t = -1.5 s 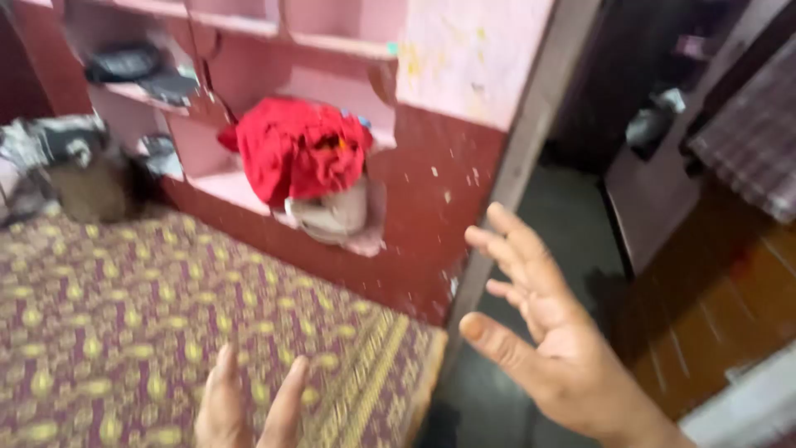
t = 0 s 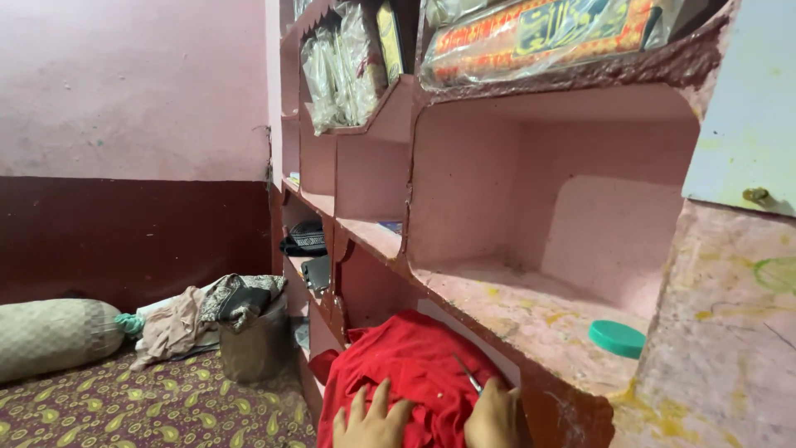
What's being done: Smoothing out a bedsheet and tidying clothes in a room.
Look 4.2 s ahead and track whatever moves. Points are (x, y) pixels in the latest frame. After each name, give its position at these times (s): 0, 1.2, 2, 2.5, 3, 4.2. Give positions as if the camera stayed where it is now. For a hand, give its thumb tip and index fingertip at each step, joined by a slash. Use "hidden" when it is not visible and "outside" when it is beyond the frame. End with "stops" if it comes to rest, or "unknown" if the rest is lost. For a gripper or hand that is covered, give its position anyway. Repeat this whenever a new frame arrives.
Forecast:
red cloth: (404, 380) (384, 375) (409, 391) (396, 378) (415, 367) (415, 375)
blue-handled scissors: (474, 380) (515, 308) (520, 296) stops
left hand: (406, 423)/(405, 400) (412, 425)/(385, 369) (330, 444)/(350, 437) (374, 377)/(382, 372) (463, 369)/(456, 377) (317, 309)/(328, 319)
right hand: (485, 408)/(489, 388) (462, 335)/(467, 312) outside outside/(411, 432) outside/(424, 445) (436, 421)/(430, 383)

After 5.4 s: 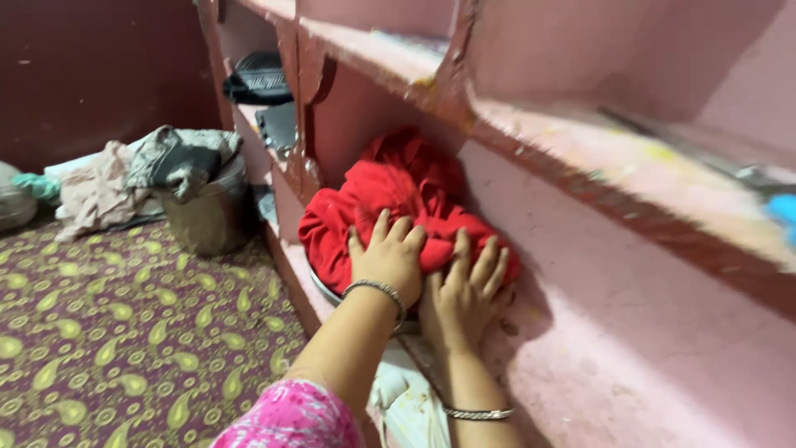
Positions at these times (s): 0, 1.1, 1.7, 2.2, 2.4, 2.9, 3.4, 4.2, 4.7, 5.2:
red cloth: (398, 218) (339, 218) stops
blue-handled scissors: (752, 184) (602, 171) (701, 168) (701, 168) (701, 168) (701, 168) (701, 168) (701, 168) hidden hidden
round steel plate: (342, 299) (292, 283) stops
green plastic lid: hidden (729, 200) outside outside outside outside outside outside hidden hidden
left hand: (417, 264)/(419, 227) (576, 189)/(566, 187) (595, 165)/(564, 125) (552, 123)/(470, 85) (536, 134)/(452, 109) (402, 164)/(436, 135) (390, 177)/(413, 140) (312, 270)/(324, 251) unknown
right hand: (436, 265)/(465, 229) (569, 208)/(584, 165) (538, 217)/(574, 159) (525, 212)/(563, 182) (527, 233)/(569, 198) (459, 156)/(553, 143) (455, 120)/(468, 151) (319, 313)/(314, 284) outside unknown

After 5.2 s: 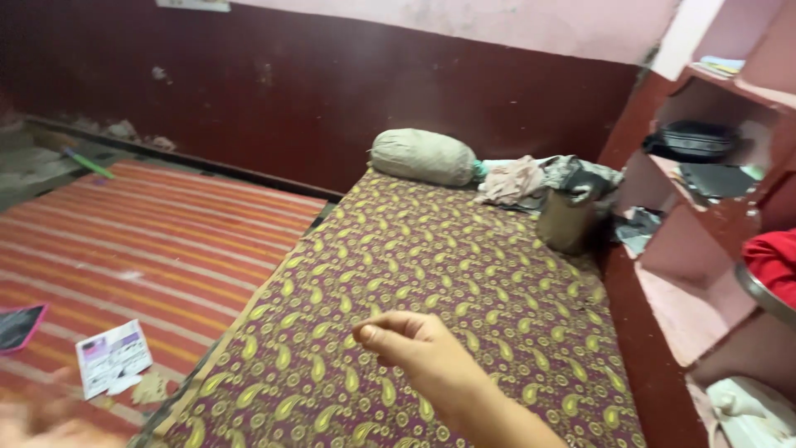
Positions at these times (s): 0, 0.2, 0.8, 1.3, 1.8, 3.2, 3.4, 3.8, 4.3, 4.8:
left hand: (68, 369)/(60, 355) (181, 340)/(183, 336) (225, 340)/(321, 274) outside/(115, 413) outside outside unknown
right hand: (367, 327)/(353, 332) (298, 380)/(287, 358) (297, 356)/(313, 287) outside outside outside outside (4, 265)/(38, 279) outside outside

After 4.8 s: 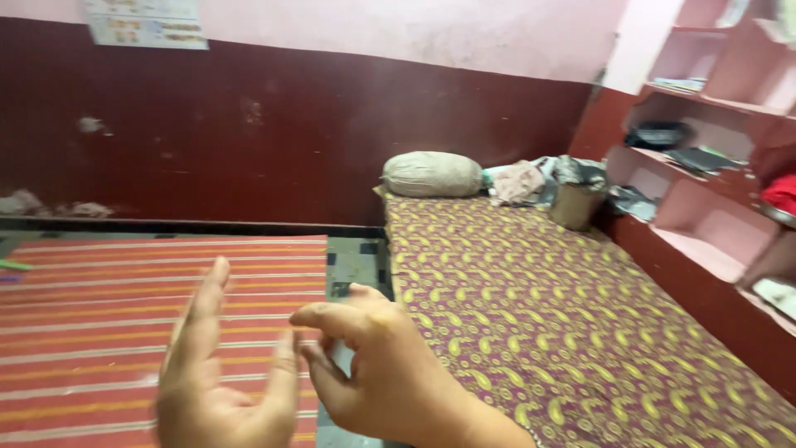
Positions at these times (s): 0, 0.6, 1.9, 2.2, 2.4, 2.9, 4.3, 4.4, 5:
purple paisley bedsheet: (560, 317) (560, 317) (609, 378) (614, 387) (612, 392) (621, 385) (594, 304) (597, 309) (686, 306)
left hand: (288, 337)/(219, 260) outside outside outside outside unknown
right hand: (311, 354)/(288, 313) (531, 442)/(534, 424) outside outside outside outside (571, 444)/(605, 432) (575, 443)/(606, 430) (700, 434)/(734, 435)

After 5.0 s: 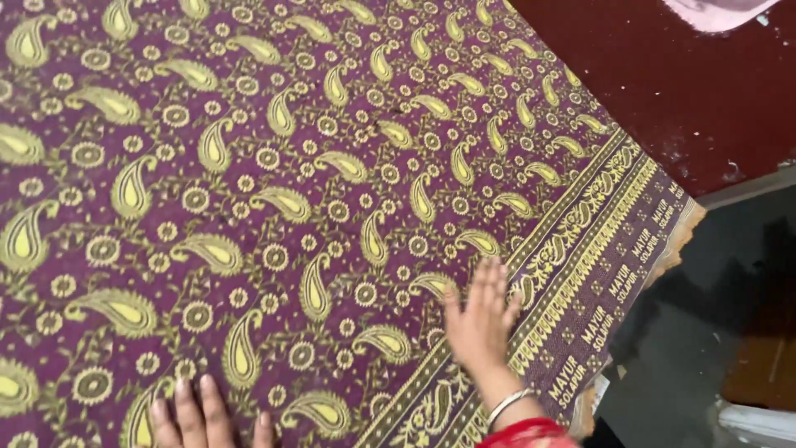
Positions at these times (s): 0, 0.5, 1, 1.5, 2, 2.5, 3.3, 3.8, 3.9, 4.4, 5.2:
purple paisley bedsheet: (336, 212) (340, 202) (336, 215) (339, 221) (317, 241) (286, 276) (247, 363) (196, 314) (193, 302) (229, 218) (215, 211)
left hand: (261, 411)/(205, 380) (264, 405)/(207, 376) (266, 398)/(207, 363) (263, 386)/(206, 351) (258, 378)/(199, 343) (244, 372)/(183, 338) outside outside outside outside outside
right hand: (448, 287)/(489, 262) (470, 284)/(517, 262) (471, 290)/(518, 275) (402, 339)/(454, 312) (398, 336)/(451, 307) (402, 342)/(449, 308) (353, 327)/(395, 288) (75, 419)/(102, 333) (79, 413)/(108, 327) (115, 371)/(141, 299) (144, 365)/(162, 297)

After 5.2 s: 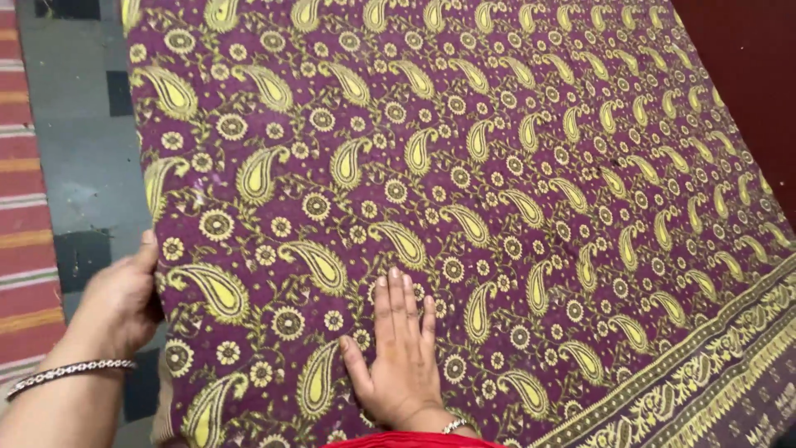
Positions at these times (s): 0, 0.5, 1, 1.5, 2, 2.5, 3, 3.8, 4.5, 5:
purple paisley bedsheet: (454, 212) (449, 237) (429, 297) (427, 315) (441, 350) (486, 264) (475, 256) (419, 194) (400, 153) (432, 183)
left hand: (146, 226)/(177, 245) (147, 375)/(175, 380) outside outside (261, 447)/(179, 410) (291, 387)/(214, 346) (316, 295)/(245, 251) (295, 284)/(218, 243) (278, 283)/(202, 245) (290, 277)/(215, 236)
right hand: (347, 335)/(388, 276) (335, 346)/(376, 284) (318, 356)/(361, 296) outside/(285, 419) outside outside outside (380, 124)/(421, 83) (345, 159)/(337, 109) (327, 178)/(352, 118)

